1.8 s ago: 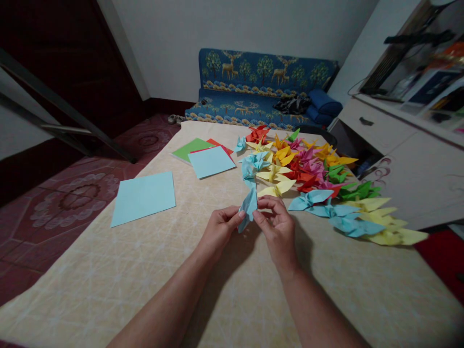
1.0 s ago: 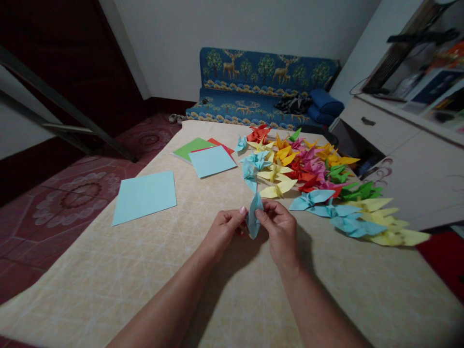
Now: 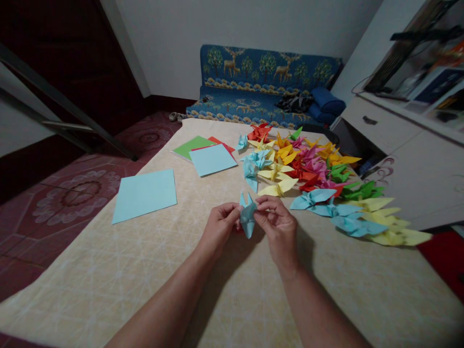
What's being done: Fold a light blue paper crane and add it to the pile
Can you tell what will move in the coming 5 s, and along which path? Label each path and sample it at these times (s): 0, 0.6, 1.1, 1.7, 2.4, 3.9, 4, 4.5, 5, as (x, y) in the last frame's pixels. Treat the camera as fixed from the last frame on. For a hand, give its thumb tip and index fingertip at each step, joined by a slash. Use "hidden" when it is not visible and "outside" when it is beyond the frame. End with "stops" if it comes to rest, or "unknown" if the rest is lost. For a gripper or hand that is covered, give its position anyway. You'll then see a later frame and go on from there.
light blue paper crane: (248, 214) (246, 215) (249, 215) (244, 211) (247, 210) (253, 213) (254, 211) (255, 207) (252, 212)
left hand: (247, 207)/(248, 216) (246, 207)/(246, 217) (249, 210)/(250, 219) (244, 207)/(246, 211) (251, 210)/(252, 207) (255, 214)/(244, 208) (257, 217)/(248, 213) (250, 209)/(244, 216) (248, 208)/(245, 222)
right hand: (256, 211)/(259, 212) (249, 219)/(241, 212) (252, 215)/(249, 214) (254, 222)/(241, 211) (253, 212)/(255, 215) (253, 210)/(257, 212) (255, 209)/(260, 211) (253, 210)/(254, 211) (245, 216)/(245, 216)

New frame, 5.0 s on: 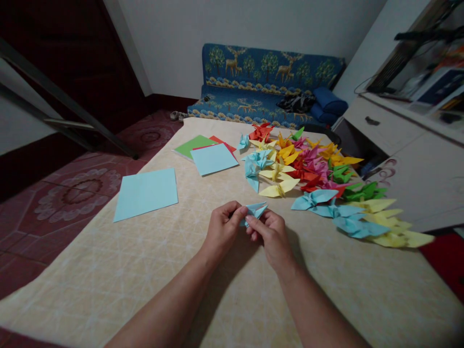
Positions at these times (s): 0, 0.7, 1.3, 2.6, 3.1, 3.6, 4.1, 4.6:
left hand: (249, 207)/(247, 222) (252, 206)/(244, 215) (249, 206)/(241, 214) (252, 207)/(248, 215) (247, 205)/(242, 219) (245, 206)/(243, 212) (246, 206)/(241, 201) (249, 210)/(237, 193)
right hand: (247, 216)/(246, 216) (260, 206)/(265, 206) (260, 210)/(257, 210) (262, 211)/(258, 222) (257, 208)/(256, 214) (263, 206)/(262, 208) (269, 203)/(270, 205) (265, 206)/(265, 206)

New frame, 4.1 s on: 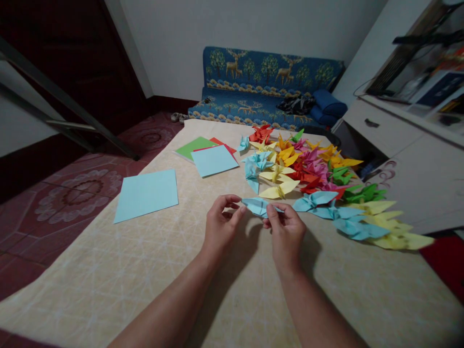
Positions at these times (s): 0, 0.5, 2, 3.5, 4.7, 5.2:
light blue paper crane: (258, 208) (254, 207) (252, 210) (255, 209) (259, 216) (260, 225)
left hand: (246, 207)/(241, 202) (249, 212)/(238, 195) (245, 205)/(244, 211) (253, 217)/(252, 219) (251, 212)/(257, 218) (256, 218)/(253, 229)
right hand: (269, 205)/(270, 207) (265, 207)/(265, 208) (259, 210)/(263, 211) (266, 210)/(271, 208) unknown

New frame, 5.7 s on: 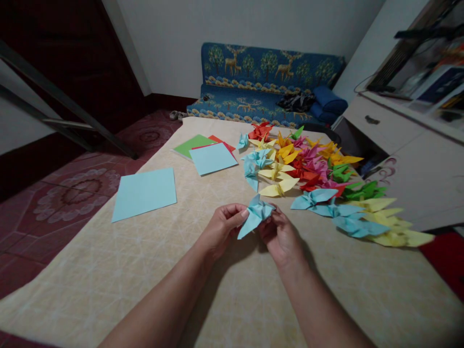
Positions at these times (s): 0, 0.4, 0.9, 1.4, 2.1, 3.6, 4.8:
light blue paper crane: (256, 214) (252, 201) (256, 197) (248, 202) (255, 183) stops
pale yellow paper crane: (279, 187) (279, 187) (279, 187) (279, 187) (279, 187) (277, 176) (278, 178)
light blue paper crane: (313, 198) (313, 198) (313, 198) (313, 198) (313, 198) (307, 189) (318, 189)
left hand: (251, 211)/(250, 218) (238, 200)/(236, 196) (237, 197)/(239, 198) (239, 200)/(235, 194) (243, 199)/(238, 192) (242, 206)/(243, 197) (241, 206)/(242, 197)
right hand: (263, 210)/(269, 207) (264, 206)/(270, 203) (267, 206)/(271, 204) (262, 203)/(266, 205) (268, 185)/(271, 183) (285, 182)/(286, 177) (297, 194)/(309, 185)

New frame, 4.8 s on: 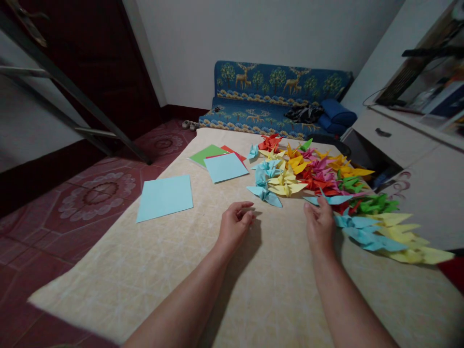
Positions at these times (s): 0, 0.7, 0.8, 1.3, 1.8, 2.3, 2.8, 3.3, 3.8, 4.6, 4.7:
light blue paper sheet: (165, 197) (165, 197) (166, 194) (205, 193) (252, 247) (248, 233) (250, 246) (249, 238) (248, 227) (253, 240) (250, 234)
left hand: (253, 213)/(253, 205) (185, 210)/(184, 197) (183, 207)/(184, 202) (198, 207)/(204, 205) (241, 272)/(256, 269) (244, 251)/(246, 225) (225, 255)/(248, 249) (219, 236)/(236, 237) (229, 241)/(230, 244) (230, 243)/(232, 236) (227, 243)/(232, 238)
right hand: (307, 204)/(318, 196) (303, 206)/(301, 203) (303, 206)/(301, 203) (297, 207)/(295, 206) (284, 214)/(274, 214) (269, 229)/(263, 229) (274, 247)/(255, 246) (280, 239)/(263, 240) (270, 235)/(265, 227) (270, 234)/(265, 235) (273, 233)/(265, 235)

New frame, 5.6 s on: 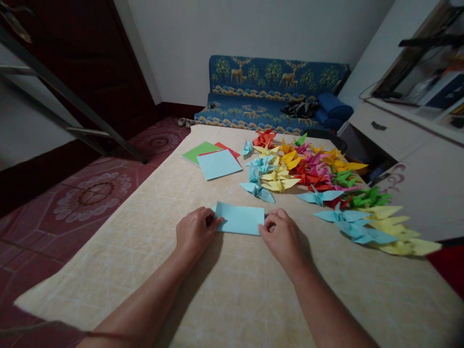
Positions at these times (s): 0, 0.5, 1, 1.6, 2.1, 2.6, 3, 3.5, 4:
light blue paper sheet: (240, 219) (238, 221) (242, 225) (243, 207) (246, 209) (243, 210) (245, 220) stops
left hand: (221, 218)/(213, 224) (223, 225)/(217, 220) (226, 226)/(222, 223) (225, 208)/(222, 214) (228, 211)/(228, 216) (227, 214)/(228, 219) (228, 219)/(220, 226) (228, 216)/(212, 224) (226, 214)/(220, 216)
right hand: (263, 225)/(267, 230) (260, 222)/(263, 210) unknown

